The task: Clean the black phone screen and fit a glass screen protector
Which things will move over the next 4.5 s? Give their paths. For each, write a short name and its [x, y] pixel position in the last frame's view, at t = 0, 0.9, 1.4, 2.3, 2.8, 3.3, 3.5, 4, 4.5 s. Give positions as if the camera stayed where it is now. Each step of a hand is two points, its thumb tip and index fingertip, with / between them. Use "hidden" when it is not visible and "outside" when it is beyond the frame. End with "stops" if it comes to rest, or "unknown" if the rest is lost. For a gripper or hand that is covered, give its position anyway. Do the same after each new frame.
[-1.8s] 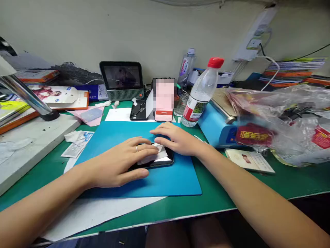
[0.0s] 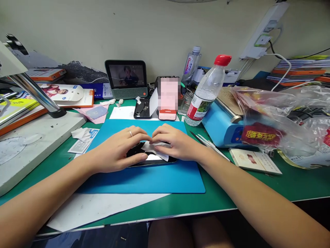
white cleaning wipe: [156, 150] [165, 152] [169, 150] [164, 146] [162, 147] [175, 134] [173, 134] [176, 135] [176, 135]
clear glass screen protector: [151, 154] [151, 154] [151, 154] [151, 154] [151, 154] [151, 154] [151, 154] [151, 154] [137, 154]
black phone with silver edge: [151, 155] [151, 155] [151, 155] [151, 153] [151, 153] [151, 150] [150, 151] [144, 152] [146, 152]
left hand: [147, 155]/[153, 144] [145, 161]/[147, 141] [141, 172]/[149, 140] [139, 165]/[147, 140] [139, 164]/[143, 135] [128, 161]/[134, 133] [126, 160]/[131, 138] [132, 159]/[136, 141] [132, 158]/[137, 139]
right hand: [154, 148]/[151, 147] [156, 153]/[158, 153] [158, 150]/[163, 153] [167, 144]/[159, 147] [162, 147]/[157, 147] [169, 128]/[165, 130] [167, 127]/[162, 126] [131, 143]/[137, 150] [126, 139]/[132, 142]

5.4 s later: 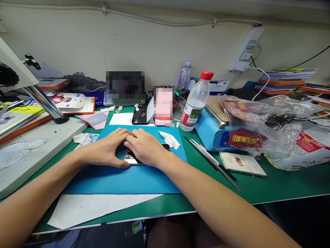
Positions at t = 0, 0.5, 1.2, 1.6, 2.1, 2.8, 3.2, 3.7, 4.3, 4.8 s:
right hand: [125, 142]/[128, 142] [125, 138]/[129, 140] [128, 139]/[131, 146] [121, 142]/[130, 145] [121, 143]/[129, 146] [118, 147]/[130, 145] [117, 148]/[130, 145] [120, 144]/[131, 146] [123, 143]/[131, 144] [126, 141]/[129, 143]

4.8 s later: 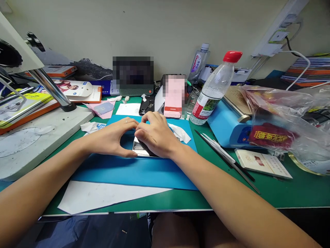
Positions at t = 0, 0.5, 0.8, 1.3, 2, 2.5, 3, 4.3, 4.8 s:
white cleaning wipe: [180, 133] [180, 133] [180, 131] [181, 128] [171, 128] [166, 134] [168, 152] [138, 139] [159, 146]
clear glass screen protector: [142, 147] [158, 133] [153, 127] stops
black phone with silver edge: [150, 149] [157, 147] [157, 147] [157, 147] [157, 147] [157, 147] [157, 145] stops
left hand: [137, 154]/[141, 134] [139, 134]/[140, 131] [133, 118]/[133, 132] [132, 114]/[136, 118] [142, 131]/[141, 115] [140, 161]/[144, 135] [138, 158]/[142, 136] stops
right hand: [135, 132]/[136, 135] [181, 113]/[179, 119] [177, 124]/[177, 127] [180, 119]/[181, 123] [173, 127]/[167, 127] [172, 134]/[161, 125] [166, 183]/[163, 155] [121, 173]/[131, 149] [148, 186]/[154, 152]

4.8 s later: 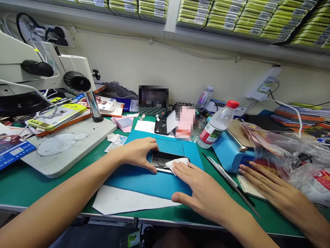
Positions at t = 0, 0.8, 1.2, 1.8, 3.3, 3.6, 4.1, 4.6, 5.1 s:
white cleaning wipe: [177, 164] [187, 169] [184, 159] [163, 155] [184, 161] [188, 167] [189, 163] [198, 172] [202, 174]
black phone with silver edge: [170, 163] [170, 165] [170, 164] [173, 165] [170, 164] [169, 163] [170, 164] [172, 168] [175, 170]
left hand: [155, 172]/[157, 153] [158, 172]/[159, 154] [158, 172]/[159, 154] [159, 177]/[163, 153] [166, 171]/[161, 157] [163, 180]/[154, 153] [166, 190]/[156, 158] [164, 191]/[157, 163] [166, 188]/[160, 165]
right hand: [169, 198]/[169, 169] [180, 196]/[178, 172] [173, 180]/[174, 162] [143, 188]/[149, 163] [176, 186]/[174, 163] [185, 198]/[179, 171] [180, 184]/[178, 162] [191, 183]/[187, 175] [194, 189]/[189, 175]

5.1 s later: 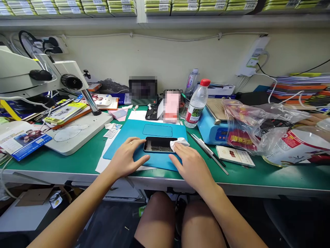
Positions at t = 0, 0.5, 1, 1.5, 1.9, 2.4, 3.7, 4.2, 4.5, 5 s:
white cleaning wipe: [179, 143] [170, 139] [153, 139] [154, 142] [153, 141] [157, 141] [159, 138] [152, 137] [152, 138] [149, 137]
left hand: [149, 155]/[146, 141] [148, 153]/[145, 136] [138, 148]/[144, 138] [138, 149]/[145, 138] [138, 148]/[145, 140] [137, 149]/[144, 140] [152, 135]/[157, 130] [143, 134]/[148, 133] [147, 133]/[150, 134] [149, 131]/[151, 133]
right hand: [171, 154]/[170, 146] [151, 152]/[159, 139] [149, 151]/[144, 142] [151, 157]/[145, 146] [151, 157]/[145, 145] [155, 155]/[150, 144] [155, 152]/[152, 143] [142, 156]/[144, 142] [143, 157]/[144, 144] [138, 157]/[143, 141]

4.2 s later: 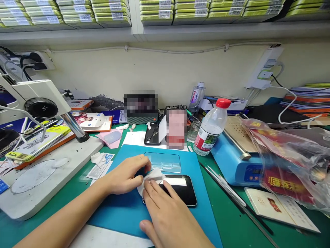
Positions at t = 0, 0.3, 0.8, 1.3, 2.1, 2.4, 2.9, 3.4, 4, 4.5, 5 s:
white cleaning wipe: [151, 180] [151, 182] [148, 181] [143, 185] [148, 182] [146, 186] [153, 180] [180, 179] [186, 194] [179, 182] [153, 178]
left hand: [139, 177]/[146, 174] [144, 173]/[148, 173] [148, 170]/[150, 172] [146, 169]/[145, 174] [145, 171]/[146, 173] [146, 167]/[144, 173] [148, 180]/[152, 171] [148, 182]/[151, 168] [150, 171]/[152, 155] [149, 167]/[151, 150] [148, 165]/[150, 149]
right hand: [137, 224]/[140, 188] [138, 226]/[141, 191] [131, 230]/[139, 187] [131, 239]/[133, 202] [136, 221]/[140, 202] [130, 234]/[140, 191] [135, 221]/[145, 182] [173, 205]/[177, 178] [175, 219]/[180, 200] [165, 210]/[172, 184] [132, 219]/[146, 182]

